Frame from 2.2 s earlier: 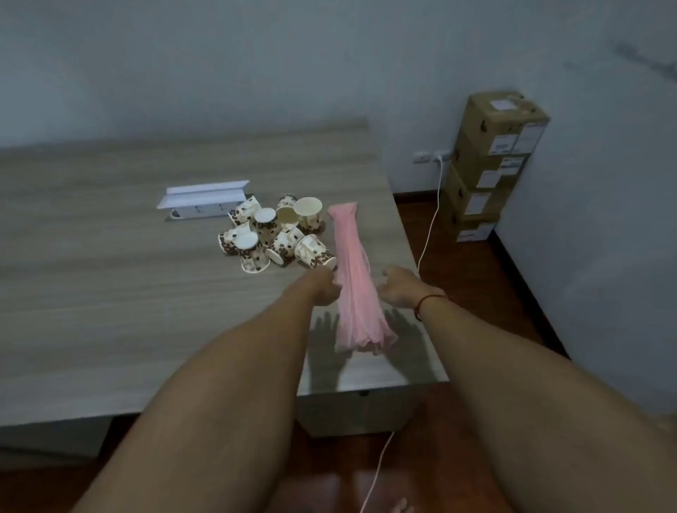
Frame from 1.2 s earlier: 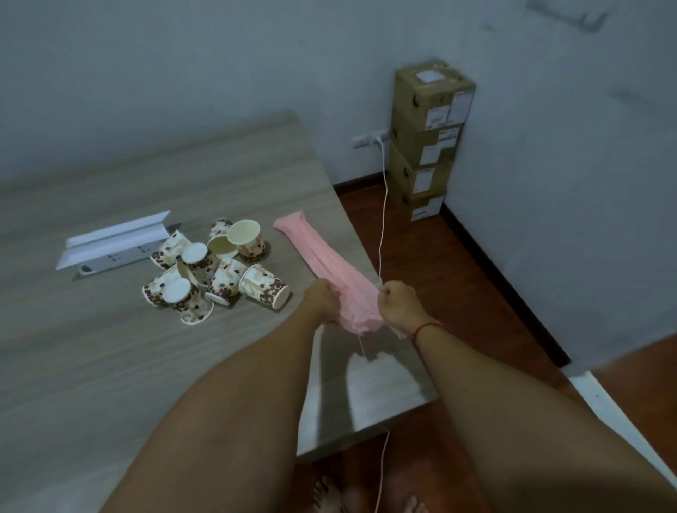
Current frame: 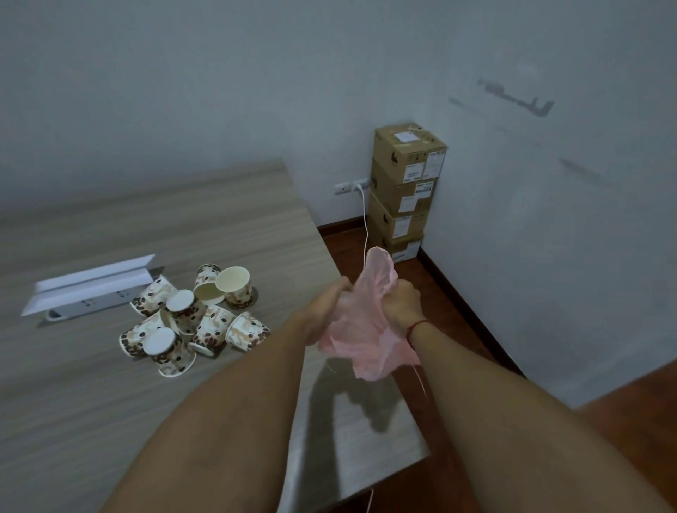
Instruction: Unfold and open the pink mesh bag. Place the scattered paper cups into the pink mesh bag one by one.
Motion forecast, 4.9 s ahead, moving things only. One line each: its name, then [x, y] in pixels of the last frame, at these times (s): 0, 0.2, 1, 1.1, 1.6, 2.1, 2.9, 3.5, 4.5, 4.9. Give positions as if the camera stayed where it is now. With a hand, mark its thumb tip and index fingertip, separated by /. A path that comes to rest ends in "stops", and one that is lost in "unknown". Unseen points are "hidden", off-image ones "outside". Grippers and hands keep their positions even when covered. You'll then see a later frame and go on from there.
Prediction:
pink mesh bag: [367, 323] [378, 340] [357, 310] [364, 311] [359, 312] [327, 299] [303, 333] [304, 309] [320, 317] [322, 244]
patterned paper cup: [236, 287] [236, 287] [236, 287] [236, 287] [236, 287] [236, 287] [240, 288] [260, 255] [317, 282] [308, 231]
left hand: [355, 289]/[359, 303] [380, 325]/[362, 318] [311, 272]/[293, 267] [318, 267]/[308, 249] [339, 331]/[325, 301] [279, 259]/[275, 272] [245, 288]/[235, 285] [255, 251]/[245, 256] [305, 255]/[294, 261] [291, 225]/[274, 234]
right hand: [390, 287]/[387, 292] [388, 283]/[389, 291] [401, 291]/[403, 294] [400, 288]/[404, 288] [419, 277]/[426, 278] [361, 248]/[370, 249] [317, 277]/[325, 274] [347, 241]/[354, 247] [345, 218]/[357, 226] [361, 205]/[377, 207]

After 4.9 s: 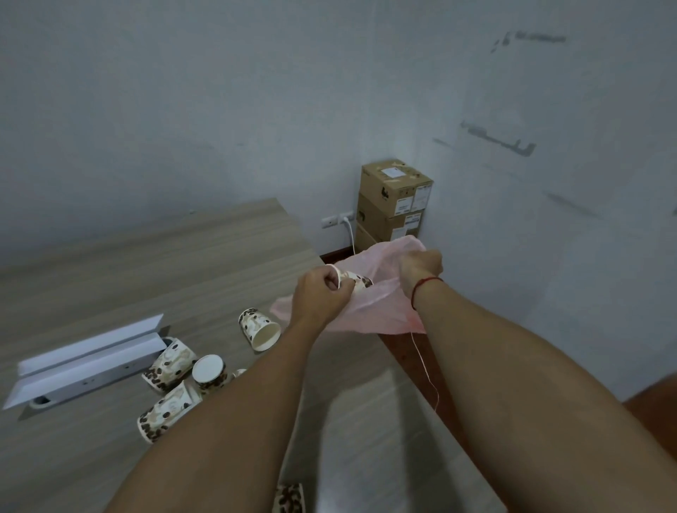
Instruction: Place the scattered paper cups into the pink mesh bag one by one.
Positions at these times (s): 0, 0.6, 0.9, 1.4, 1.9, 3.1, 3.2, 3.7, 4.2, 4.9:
pink mesh bag: [372, 296] [362, 337] [353, 364] [351, 423] [346, 411] [333, 393] [329, 390] [333, 389] [344, 388] [340, 379]
patterned paper cup: [349, 281] [349, 343] [349, 370] [349, 370] [349, 370] [349, 370] [349, 370] [349, 370] hidden hidden
patterned paper cup: [289, 498] [289, 498] [289, 498] [289, 498] outside hidden hidden hidden hidden hidden
patterned paper cup: [243, 390] [243, 390] [243, 390] [243, 390] [243, 390] [251, 373] [251, 372] [248, 391] [287, 356] [305, 375]
left hand: [347, 281]/[336, 293] [334, 313]/[337, 319] [294, 357]/[289, 360] [267, 441]/[243, 434] [264, 426]/[247, 427] [266, 384]/[261, 366] [263, 382]/[260, 358] [255, 383]/[249, 375] [282, 342]/[271, 342] [302, 339]/[301, 347]
right hand: [414, 255]/[425, 255] [401, 283]/[403, 281] [369, 305]/[378, 296] [345, 364]/[364, 362] [377, 362]/[374, 379] [362, 332]/[358, 342] [353, 334]/[353, 342] [356, 338]/[360, 347] [364, 330]/[365, 339] [358, 308]/[358, 319]

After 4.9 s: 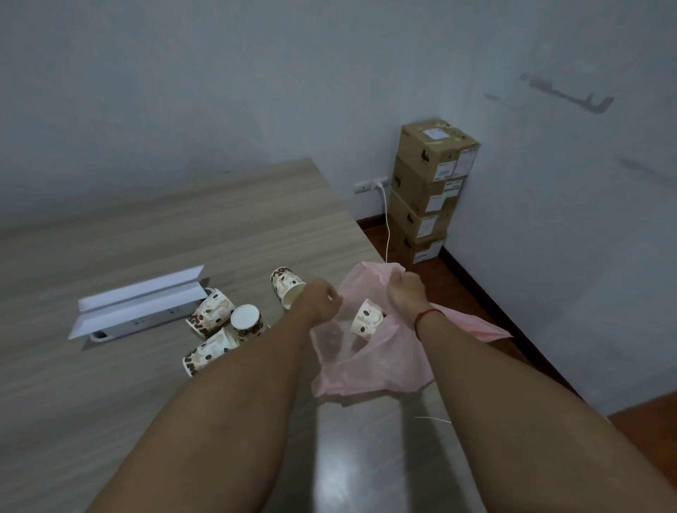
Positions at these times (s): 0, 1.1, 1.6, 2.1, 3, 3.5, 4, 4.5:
pink mesh bag: [376, 338] [363, 337] [363, 332] [381, 345] [380, 343] [352, 339] [355, 342] [368, 338]
patterned paper cup: [288, 287] [293, 282] [310, 260] [363, 294] [380, 321] hidden hidden hidden
patterned paper cup: [249, 323] [249, 323] [249, 323] [249, 323] [249, 323] [249, 323] [272, 334] [330, 297]
left hand: [339, 297]/[337, 305] [295, 289]/[288, 277] [288, 258]/[289, 256] [345, 304]/[343, 298] [337, 298]/[341, 307] [270, 316]/[253, 292] [280, 330]/[265, 311] [318, 277]/[314, 277]
right hand: [398, 269]/[397, 281] [380, 273]/[379, 288] [385, 265]/[386, 278] [398, 273]/[396, 284] [402, 277]/[399, 286] [355, 278]/[355, 288] [370, 284]/[369, 295] [382, 273]/[378, 284]

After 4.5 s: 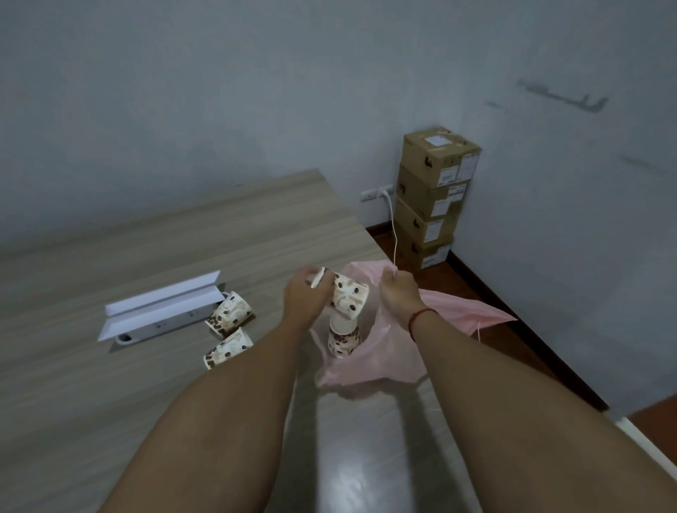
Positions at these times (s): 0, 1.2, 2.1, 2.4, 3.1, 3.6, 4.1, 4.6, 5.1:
pink mesh bag: [379, 330] [361, 339] [354, 339] [373, 332] [379, 349] [356, 352] [352, 349] [354, 346] [375, 345]
patterned paper cup: [264, 380] [264, 380] [295, 323] [356, 311] [364, 322] stops
patterned paper cup: [227, 349] [227, 349] [227, 349] [227, 349] [227, 349] [227, 349] [243, 361] [270, 346] [353, 355]
left hand: [330, 273]/[326, 274] [280, 316]/[280, 324] [289, 304]/[279, 311] [360, 300]/[350, 307] [320, 325]/[317, 332] [268, 379]/[248, 357] [248, 381]/[236, 350] [285, 359]/[259, 345] [354, 362]/[342, 353]
right hand: [390, 268]/[387, 279] [361, 280]/[366, 288] [356, 273]/[360, 281] [381, 269]/[385, 276] [385, 290]/[385, 296] [358, 291]/[363, 297] [354, 294]/[361, 300] [362, 289]/[366, 297] [383, 281]/[386, 287]

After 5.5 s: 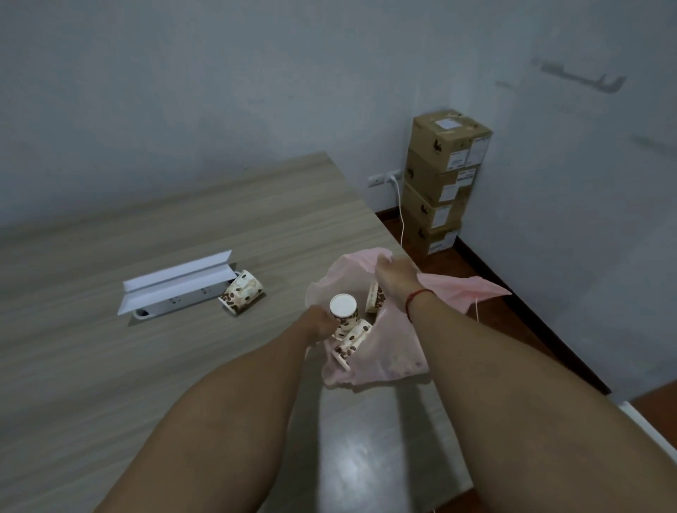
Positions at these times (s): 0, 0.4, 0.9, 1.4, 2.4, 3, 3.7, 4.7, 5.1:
pink mesh bag: [381, 319] [370, 320] [364, 319] [368, 315] [379, 313] [401, 305] [389, 307] [385, 304] [410, 287]
patterned paper cup: [242, 292] [242, 292] [242, 292] [233, 293] [335, 276] [390, 279] [382, 291] hidden hidden
left hand: [336, 320]/[332, 326] [292, 285]/[279, 285] [267, 285]/[264, 268] [257, 291]/[248, 283] [309, 285]/[314, 285] [391, 272]/[397, 278] [322, 273]/[326, 279] [346, 301]/[339, 300] [374, 240]/[380, 253]
right hand: [385, 256]/[390, 261] [367, 252]/[375, 257] [359, 257]/[366, 266] [366, 247]/[370, 258] [381, 241]/[387, 247] [404, 240]/[402, 250] [404, 246]/[401, 256] [402, 248]/[408, 257] [457, 229]/[452, 241]

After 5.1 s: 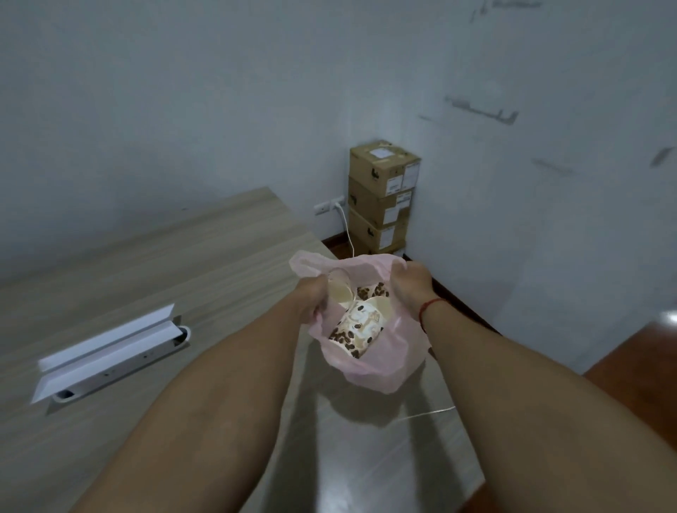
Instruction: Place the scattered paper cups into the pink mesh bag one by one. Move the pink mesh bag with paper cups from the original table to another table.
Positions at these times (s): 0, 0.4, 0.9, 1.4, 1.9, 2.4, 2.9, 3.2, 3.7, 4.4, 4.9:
pink mesh bag: [365, 323] [384, 293] [404, 313] [506, 313] outside hidden hidden hidden hidden hidden hidden
left hand: [324, 281]/[332, 293] [315, 235]/[313, 247] [339, 242]/[349, 239] [477, 217]/[488, 231] outside unknown
right hand: [401, 262]/[398, 273] [471, 226]/[464, 234] [491, 232]/[488, 239] [639, 237]/[621, 249] outside unknown

